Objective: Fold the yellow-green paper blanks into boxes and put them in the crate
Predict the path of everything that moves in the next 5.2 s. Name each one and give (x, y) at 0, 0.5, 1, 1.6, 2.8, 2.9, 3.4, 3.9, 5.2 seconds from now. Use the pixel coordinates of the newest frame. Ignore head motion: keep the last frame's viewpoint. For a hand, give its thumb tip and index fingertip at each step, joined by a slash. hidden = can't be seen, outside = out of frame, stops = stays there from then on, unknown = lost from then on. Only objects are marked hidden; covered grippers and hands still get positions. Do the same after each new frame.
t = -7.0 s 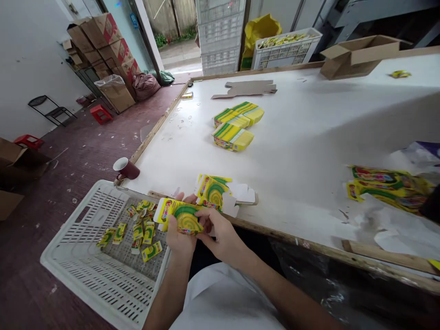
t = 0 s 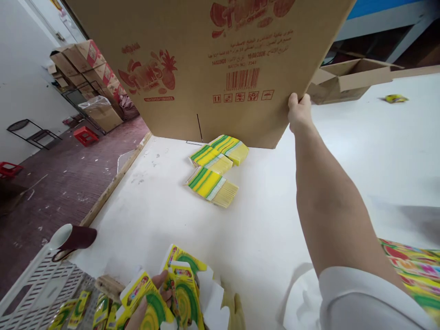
large brown printed cardboard carton: (213, 55) (178, 46) hidden hidden hidden hidden hidden hidden hidden
yellow-green paper box blank: hidden hidden (169, 296) (186, 269) (169, 275) (165, 280) (166, 291) (168, 289) (192, 290)
right hand: (292, 97)/(294, 95) (280, 102)/(305, 90) (294, 100)/(306, 79) (193, 317)/(185, 289) outside outside outside outside outside

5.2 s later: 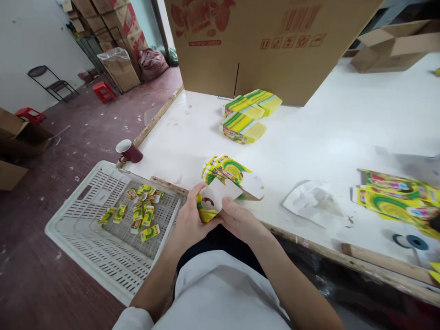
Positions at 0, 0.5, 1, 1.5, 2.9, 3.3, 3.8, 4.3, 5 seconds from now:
yellow-green paper box blank: (212, 200) (217, 208) (211, 203) (209, 199) (160, 208) stops
yellow-green paper box blank: hidden hidden hidden hidden (227, 174) (206, 192) (181, 207) (201, 200) (220, 212)
left hand: (220, 218)/(203, 184) (221, 217)/(215, 194) (216, 212)/(203, 187) (212, 212)/(193, 187) (204, 204)/(203, 192) (207, 195)/(209, 183) (177, 193)/(184, 195) (189, 193)/(195, 192) (225, 227)/(219, 192)
right hand: (221, 197)/(197, 195) (219, 200)/(209, 178) (223, 205)/(212, 189) (218, 210)/(210, 198) (238, 191)/(235, 180) (228, 209)/(219, 192) (198, 225)/(191, 208) (213, 205)/(213, 211) (218, 205)/(213, 186)

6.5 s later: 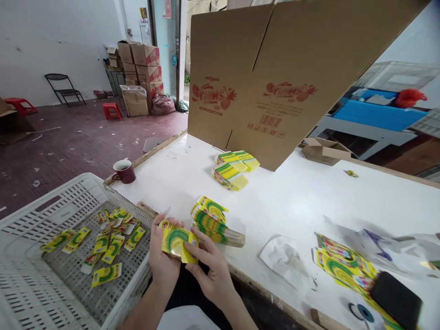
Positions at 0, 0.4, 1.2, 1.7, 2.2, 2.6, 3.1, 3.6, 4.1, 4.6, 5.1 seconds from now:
yellow-green paper box blank: (179, 243) (177, 240) (182, 234) (187, 237) (187, 235) (187, 233) (190, 238) (134, 253) (70, 269) stops
yellow-green paper box blank: hidden hidden hidden hidden hidden hidden hidden (216, 211) (212, 215) (220, 228) (209, 222)
left hand: (159, 227)/(164, 218) (158, 226)/(165, 218) (174, 223)/(167, 220) (184, 229)/(187, 232) (184, 229)/(186, 231) (186, 228)/(187, 231) (190, 231)/(190, 235) (112, 225)/(80, 221) (217, 232)/(214, 195) (211, 238)/(216, 220) (204, 229)/(203, 206)
right hand: (189, 262)/(185, 244) (188, 258)/(186, 240) (196, 252)/(191, 238) (205, 254)/(195, 241) (207, 252)/(197, 238) (203, 252)/(193, 239) (203, 247)/(198, 238) (225, 226)/(228, 214) (223, 229)/(217, 222) (223, 237)/(218, 230) (218, 237)/(222, 230)

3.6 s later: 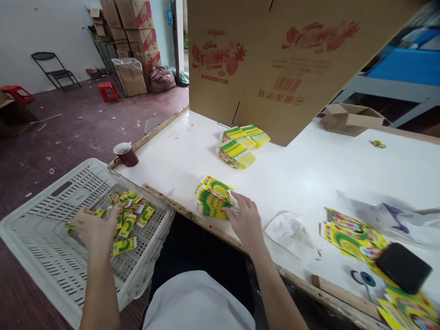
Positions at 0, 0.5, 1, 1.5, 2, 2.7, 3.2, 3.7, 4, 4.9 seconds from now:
yellow-green paper box blank: (147, 228) (92, 244) stops
yellow-green paper box blank: (219, 191) (215, 194) (223, 206) (211, 202) (194, 209) (213, 220) (228, 227) (211, 214) (201, 213) (191, 209)
left hand: (117, 207)/(87, 205) (220, 210)/(216, 174) (215, 215)/(219, 198) (205, 209)/(204, 186) (179, 200)/(200, 198) (221, 254)/(214, 199) (228, 245)/(233, 212) (216, 223)/(206, 198) (176, 194)/(177, 191) (176, 202)/(179, 198)
right hand: (228, 205)/(231, 193) (226, 207)/(221, 200) (226, 215)/(221, 208) (221, 215)/(224, 209) (200, 234)/(203, 215) (229, 227)/(212, 228) (227, 219)/(217, 200) (222, 220)/(213, 209) (215, 222)/(209, 210) (208, 222)/(202, 209)

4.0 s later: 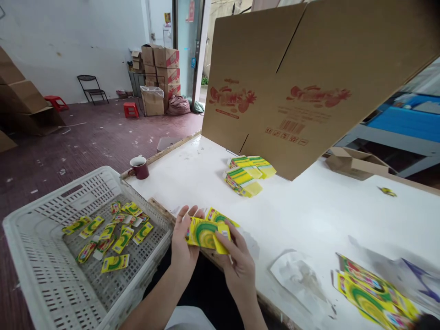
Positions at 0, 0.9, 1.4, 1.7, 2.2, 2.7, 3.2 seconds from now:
yellow-green paper box blank: (208, 235) (200, 229) (214, 229) (214, 228) (209, 232) (211, 231) (182, 218)
left hand: (187, 212)/(187, 208) (188, 219)/(188, 216) (204, 218)/(196, 218) (208, 220)/(206, 216) (209, 222)/(208, 219) (208, 222)/(208, 223) (177, 212)/(168, 208)
right hand: (221, 247)/(217, 234) (214, 246)/(210, 231) (228, 243)/(224, 228) (227, 242)/(223, 228) (222, 249)/(215, 236) (224, 250)/(216, 236) (227, 238)/(239, 220)

